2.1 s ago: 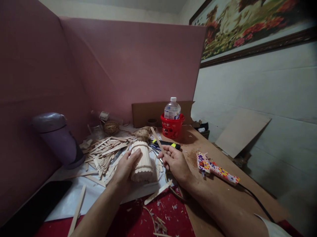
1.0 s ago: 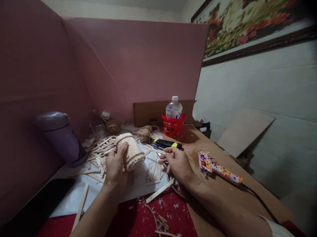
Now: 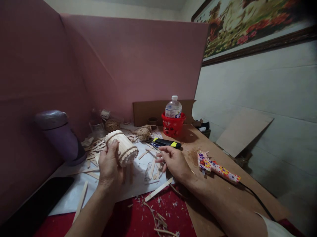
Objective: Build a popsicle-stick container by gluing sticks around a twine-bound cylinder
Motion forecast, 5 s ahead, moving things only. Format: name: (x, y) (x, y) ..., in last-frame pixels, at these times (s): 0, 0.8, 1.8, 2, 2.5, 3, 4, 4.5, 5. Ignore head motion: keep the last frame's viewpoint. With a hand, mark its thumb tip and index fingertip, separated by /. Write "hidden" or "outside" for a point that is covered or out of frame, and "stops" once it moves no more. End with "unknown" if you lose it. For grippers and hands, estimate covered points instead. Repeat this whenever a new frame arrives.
twine-bound popsicle-stick cylinder: (122, 147) (147, 157) (140, 150) stops
wooden popsicle stick: (159, 190) (159, 190) (159, 169) (157, 166) (158, 164) (159, 167) hidden hidden hidden
left hand: (119, 142)/(119, 140) (145, 146)/(139, 144) (153, 155)/(154, 159) (152, 155)/(153, 158) (152, 155)/(153, 158) (152, 154)/(153, 161) (153, 116)/(152, 113) (157, 120)/(156, 118) (153, 113)/(152, 113)
right hand: (162, 150)/(160, 148) (156, 189)/(159, 187) (153, 162)/(157, 171) (154, 161)/(156, 171) stops

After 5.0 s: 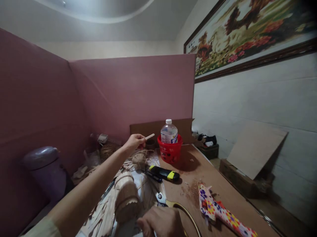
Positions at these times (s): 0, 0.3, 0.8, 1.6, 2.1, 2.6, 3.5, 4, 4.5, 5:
wooden popsicle stick: (147, 138) (153, 167) (152, 205) (146, 207) (147, 212) (145, 209) (144, 218) (145, 221) (145, 221) (139, 219)
left hand: (148, 139)/(148, 138) (156, 167)/(153, 176) (150, 209)/(153, 219) (147, 208)/(150, 220) (147, 208)/(148, 226) (147, 206)/(151, 221) (145, 219)/outside (150, 218)/(154, 232) (145, 220)/(149, 235) (143, 207)/(142, 210)
right hand: (139, 223)/(139, 227) (161, 195)/(157, 205) (155, 189)/(156, 203) (147, 201)/(149, 198) (147, 207)/(151, 203) (148, 199)/(150, 203) (142, 209)/(150, 216) (145, 207)/(151, 216) (142, 210)/(148, 218) (139, 215)/(146, 220)

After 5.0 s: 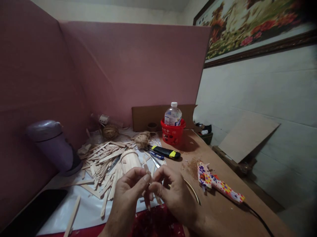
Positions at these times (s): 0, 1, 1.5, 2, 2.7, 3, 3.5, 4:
wooden popsicle stick: (148, 184) (150, 186) (151, 182) (151, 178) (152, 180) (157, 170) (156, 175) (152, 183)
left hand: (152, 174)/(150, 177) (146, 179)/(148, 176) (150, 175)/(150, 172) (147, 173)/(146, 165) (144, 177)/(149, 186) (151, 182)/(154, 190) (156, 178)/(152, 188) (150, 176)/(146, 192)
right hand: (148, 180)/(154, 185) (151, 188)/(155, 200) (148, 182)/(159, 192) (148, 183)/(158, 191) (151, 185)/(158, 193) (156, 172)/(162, 180) (156, 180)/(163, 190) (157, 188)/(159, 199)

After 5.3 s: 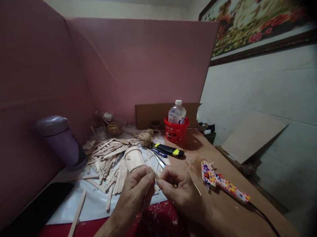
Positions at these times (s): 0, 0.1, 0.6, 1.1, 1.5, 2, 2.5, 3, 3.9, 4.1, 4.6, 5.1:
wooden popsicle stick: (157, 177) (156, 178) (163, 171) (156, 172) (157, 172) (176, 158) (166, 162) (156, 172) (158, 180) (159, 180) (159, 178) (159, 177)
left hand: (155, 171)/(153, 185) (157, 173)/(152, 185) (163, 175)/(153, 195) (154, 168)/(153, 176) (155, 169)/(157, 169) (180, 205)/(175, 211) (165, 181)/(168, 180) (157, 172)/(158, 178) (162, 175)/(162, 186) (161, 175)/(162, 187) (160, 176)/(160, 185) (160, 180)/(161, 184)
right hand: (157, 182)/(165, 191) (157, 183)/(164, 192) (165, 169)/(170, 180) (159, 168)/(158, 184) (159, 167)/(160, 188) (176, 154)/(172, 167) (168, 162)/(166, 177) (157, 174)/(162, 193) (161, 168)/(163, 176) (158, 171)/(161, 180) (161, 169)/(164, 178) (163, 168)/(165, 178)

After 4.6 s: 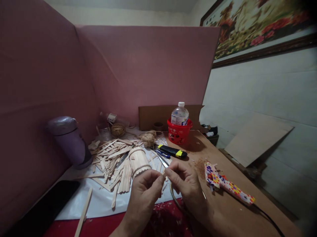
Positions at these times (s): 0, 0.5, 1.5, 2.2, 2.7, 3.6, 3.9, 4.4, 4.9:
twine-bound popsicle-stick cylinder: (140, 163) (140, 163) (146, 162) (147, 164) stops
wooden popsicle stick: (163, 177) (163, 176) (160, 161) (152, 164) (151, 166) (154, 170) (152, 163) (161, 172) (150, 161)
left hand: (165, 175)/(164, 184) (164, 178)/(166, 183) (132, 151)/(132, 157) (135, 157)/(138, 156) (133, 164)/(137, 165) (147, 170)/(153, 177) (147, 159)/(150, 147) (162, 174)/(163, 182) (138, 160)/(140, 164)
right hand: (165, 168)/(168, 177) (167, 167)/(169, 177) (167, 159)/(159, 160) (165, 164)/(160, 167) (163, 165)/(159, 171) (164, 171)/(157, 166) (162, 169)/(160, 174) (161, 168)/(161, 168) (157, 148)/(161, 154)

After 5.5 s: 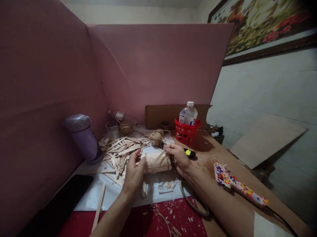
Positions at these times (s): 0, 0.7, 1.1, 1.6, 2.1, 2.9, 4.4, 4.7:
left hand: (144, 155)/(143, 149) (147, 163)/(147, 153) (148, 165)/(147, 153) (150, 166)/(147, 154) (151, 167)/(147, 154) (154, 165)/(147, 154) (154, 164)/(151, 158) unknown

